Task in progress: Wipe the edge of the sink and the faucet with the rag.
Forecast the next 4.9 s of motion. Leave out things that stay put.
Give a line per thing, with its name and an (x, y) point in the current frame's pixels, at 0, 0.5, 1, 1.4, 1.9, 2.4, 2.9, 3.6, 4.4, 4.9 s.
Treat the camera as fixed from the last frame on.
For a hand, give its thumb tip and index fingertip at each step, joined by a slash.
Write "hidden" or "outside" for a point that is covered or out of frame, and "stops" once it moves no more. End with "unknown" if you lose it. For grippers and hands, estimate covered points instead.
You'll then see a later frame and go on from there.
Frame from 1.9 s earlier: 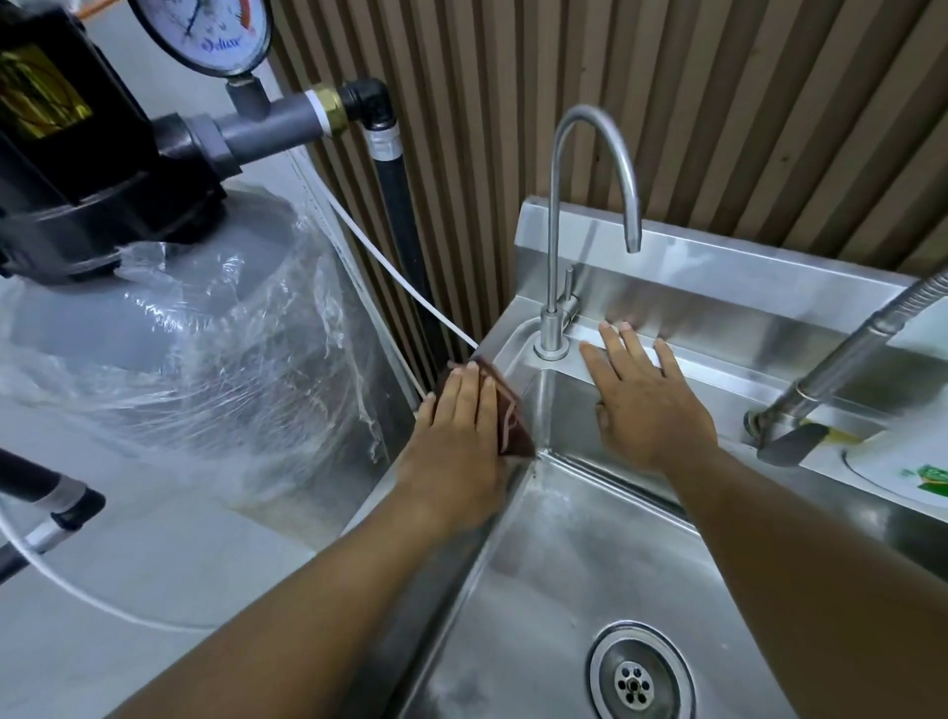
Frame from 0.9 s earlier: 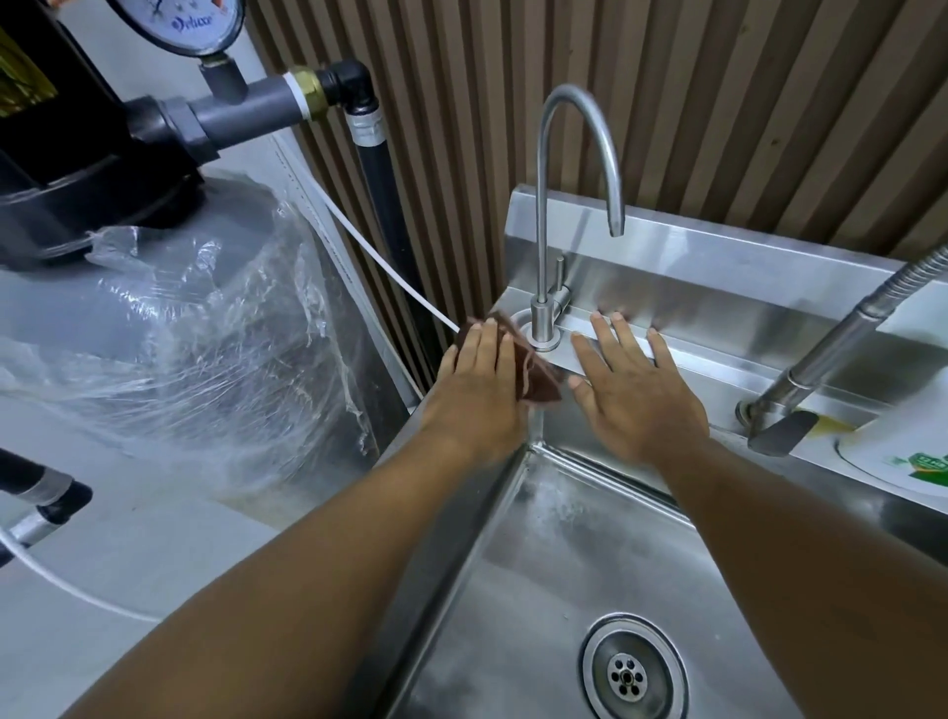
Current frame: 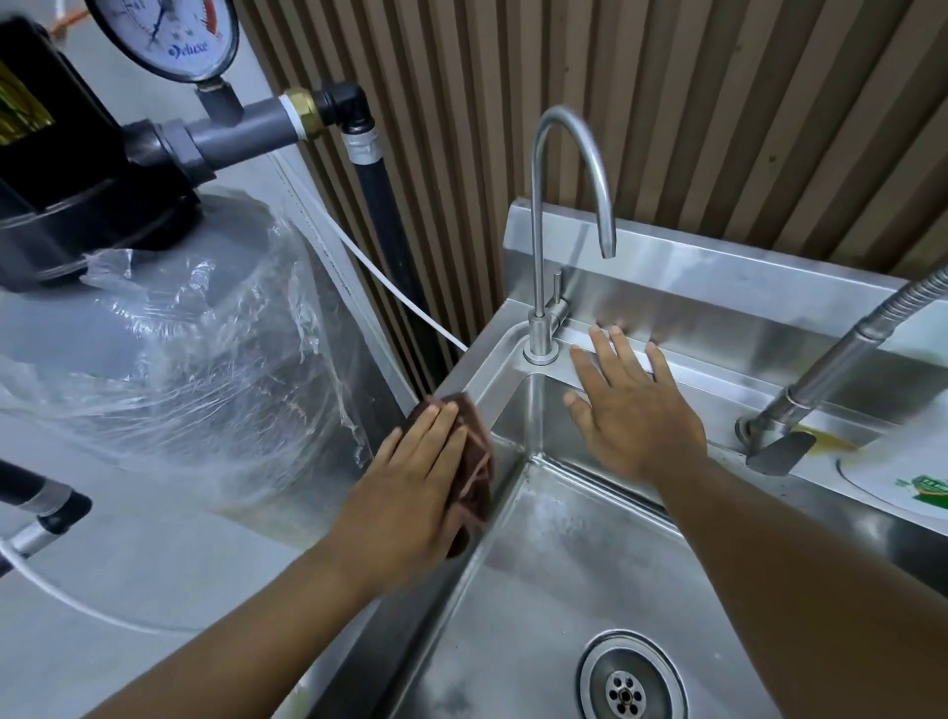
brown rag: (468, 467) (521, 378) (501, 408) (477, 444) (525, 373) (514, 398) (468, 466) (460, 483) (427, 491) (472, 443)
left hand: (464, 502)/(460, 429) (516, 418)/(507, 345) (504, 438)/(485, 371) (477, 477)/(454, 407) (527, 394)/(504, 332) (518, 478)/(525, 434) (480, 531)/(511, 479) (458, 529)/(482, 488) (460, 553)/(481, 509) (469, 479)/(432, 407)

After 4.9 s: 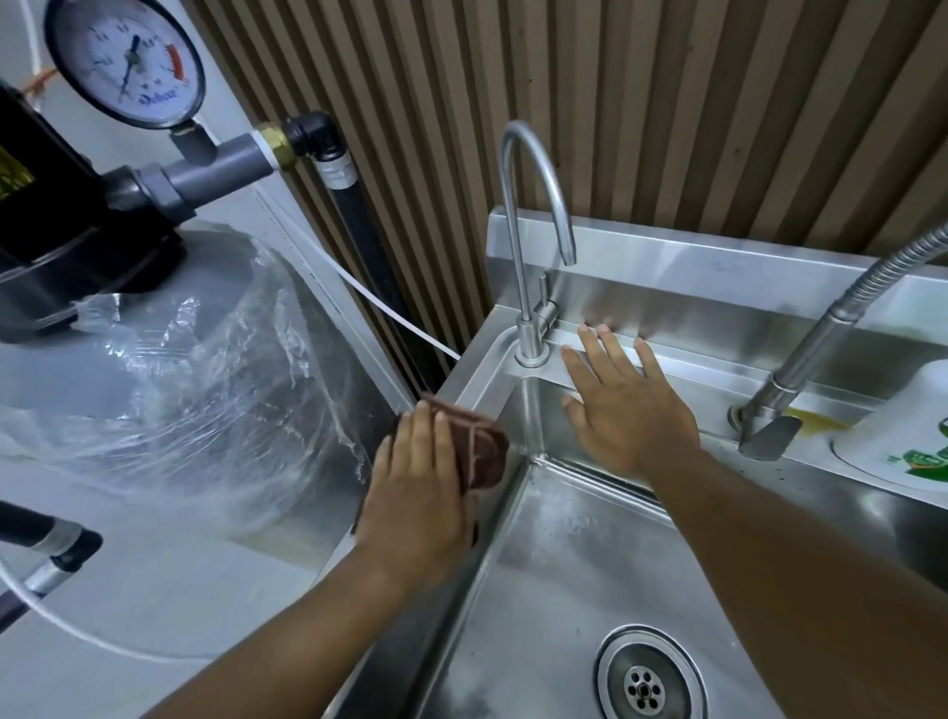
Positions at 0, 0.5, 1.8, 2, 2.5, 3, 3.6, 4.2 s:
brown rag: (471, 451) (462, 476) (477, 444) (446, 501) (406, 575) (371, 638) (403, 548) (331, 677)
left hand: (470, 487)/(430, 418) (460, 527)/(429, 445) (476, 477)/(453, 402) (446, 534)/(431, 450) (396, 633)/(392, 538) (356, 713)/(349, 593) (400, 632)/(408, 516) outside/(333, 677)
right hand: (572, 398)/(574, 354) (575, 398)/(576, 354) (556, 448)/(542, 369) (511, 509)/(475, 424) (488, 572)/(464, 471) (416, 698)/(427, 591) (379, 570)/(382, 560) (301, 698)/outside

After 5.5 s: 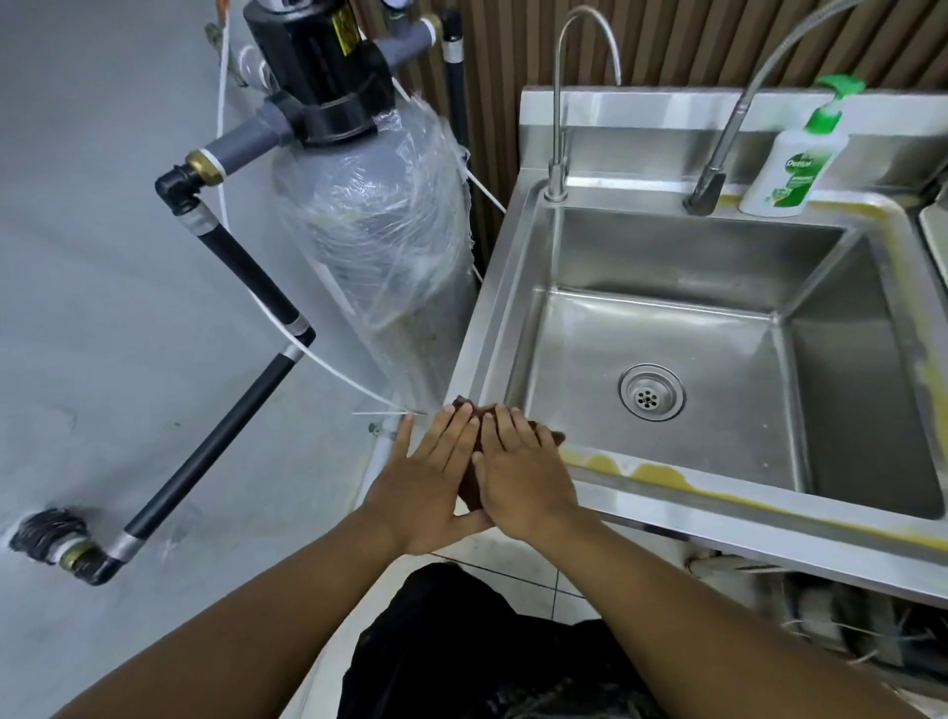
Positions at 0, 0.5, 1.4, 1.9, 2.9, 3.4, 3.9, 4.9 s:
brown rag: (477, 445) (468, 453) (493, 458) (591, 476) (543, 442) (611, 464) (591, 455) (507, 438)
left hand: (499, 507)/(473, 415) (503, 549)/(454, 428) (538, 573)/(475, 434) (648, 599)/(587, 447) (509, 568)/(507, 425) (634, 608)/(605, 443) (570, 585)/(566, 438) (520, 421)/(492, 419)
right hand: (480, 450)/(487, 413) (467, 467)/(468, 427) (488, 489)/(489, 434) (583, 520)/(598, 480) (484, 480)/(511, 429) (587, 513)/(607, 465) (547, 498)/(576, 450) (599, 469)/(622, 439)

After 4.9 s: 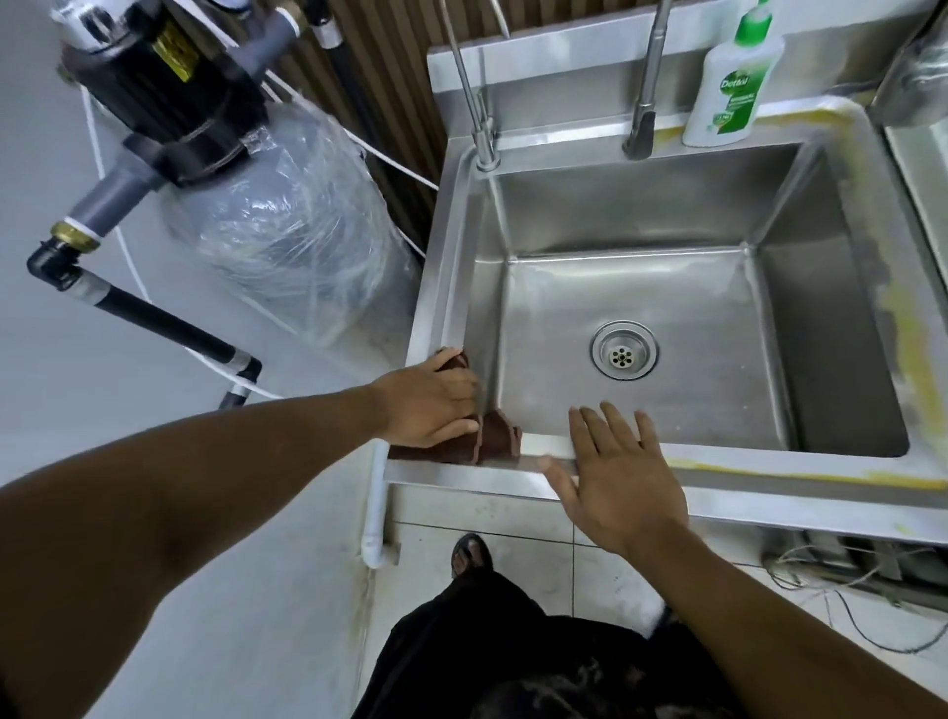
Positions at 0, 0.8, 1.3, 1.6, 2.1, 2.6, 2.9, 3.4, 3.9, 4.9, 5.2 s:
brown rag: (465, 436) (468, 405) (473, 348) (463, 409) (512, 425) (518, 471) (574, 473) (601, 473) (691, 486) (707, 467) (698, 486)
left hand: (472, 419)/(451, 417) (466, 391)/(445, 377) (448, 383)/(458, 366) (492, 394)/(456, 413) (533, 430)/(512, 462) (513, 511)/(537, 462) (598, 497)/(611, 439) (527, 469)/(542, 425) (595, 471)/(602, 416) (613, 412)/(593, 384) (616, 409)/(599, 379)
right hand: (550, 459)/(578, 418) (551, 456)/(576, 410) (552, 455)/(578, 416) (551, 456)/(578, 417) (558, 451)/(591, 389) (595, 428)/(628, 369) (632, 405)/(667, 359) (528, 408)/(560, 360) (624, 414)/(644, 369) (713, 492)/(727, 459) (634, 474)/(650, 467)

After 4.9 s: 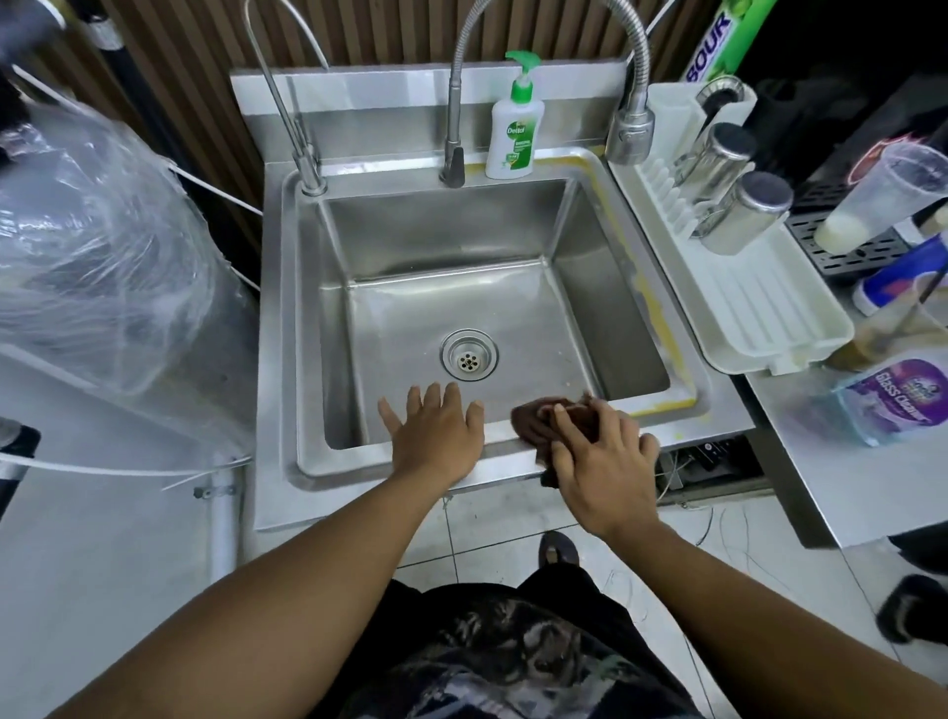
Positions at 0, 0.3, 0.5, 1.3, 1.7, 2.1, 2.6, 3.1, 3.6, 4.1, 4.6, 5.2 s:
brown rag: (554, 427) (552, 442) (590, 425) (541, 445) (558, 441) (575, 422) (629, 412) (677, 408) (696, 401) (652, 415) (638, 417) (660, 411)
left hand: (475, 400)/(452, 382) (477, 397)/(456, 376) (477, 396)/(456, 376) (459, 382)/(438, 360) (462, 383)/(442, 363) (467, 382)/(446, 364) (473, 380)/(450, 363) (576, 375)/(547, 363) (583, 372)/(546, 357) (585, 368)/(546, 353) stops
right hand: (563, 444)/(566, 418) (504, 445)/(513, 439) (596, 433)/(606, 405) (485, 451)/(481, 422) (506, 445)/(508, 415) (562, 441)/(571, 426) (602, 427)/(611, 410) (679, 430)/(678, 414) (696, 424)/(702, 405) (662, 447)/(660, 420) (615, 455)/(604, 424) (664, 441)/(656, 414)

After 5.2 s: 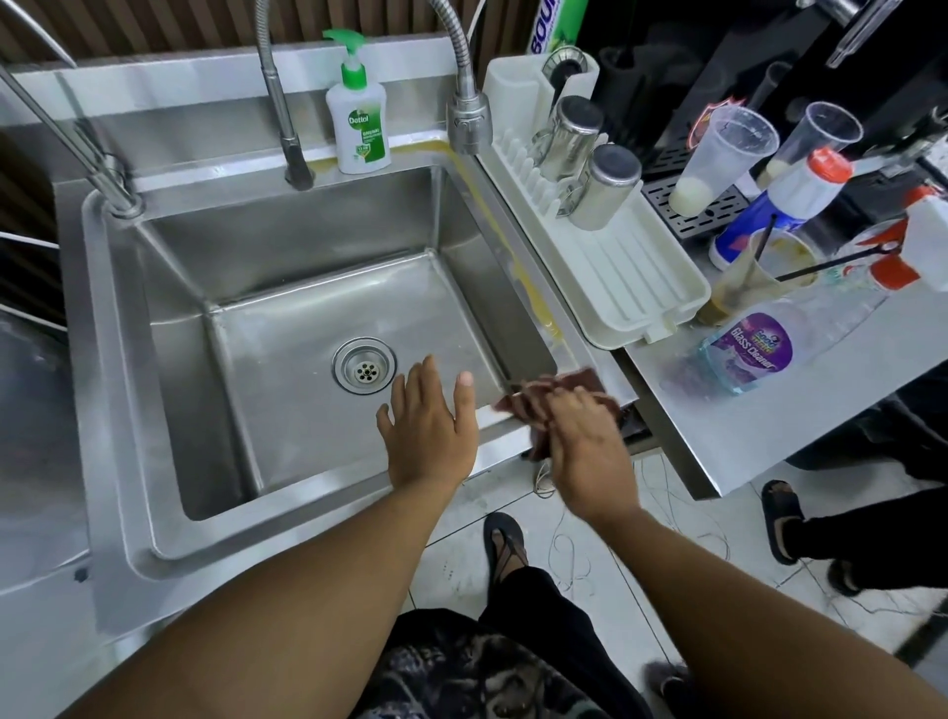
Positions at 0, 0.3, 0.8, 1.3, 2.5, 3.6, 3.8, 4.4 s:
brown rag: (551, 402) (560, 390) (552, 397) (533, 410) (455, 441) (510, 422) (565, 394) (560, 332)
left hand: (461, 376)/(429, 356) (458, 374)/(427, 355) (456, 374)/(426, 355) (451, 373)/(420, 353) (253, 434)/(244, 415) (345, 394)/(336, 387) (417, 357)/(402, 356) (428, 219)/(397, 211)
right hand: (558, 432)/(549, 404) (530, 418)/(537, 384) (519, 422)/(515, 389) (495, 441)/(490, 407) (357, 443)/(377, 454) (488, 421)/(485, 405) (563, 418)/(554, 385) (526, 364)/(528, 322)

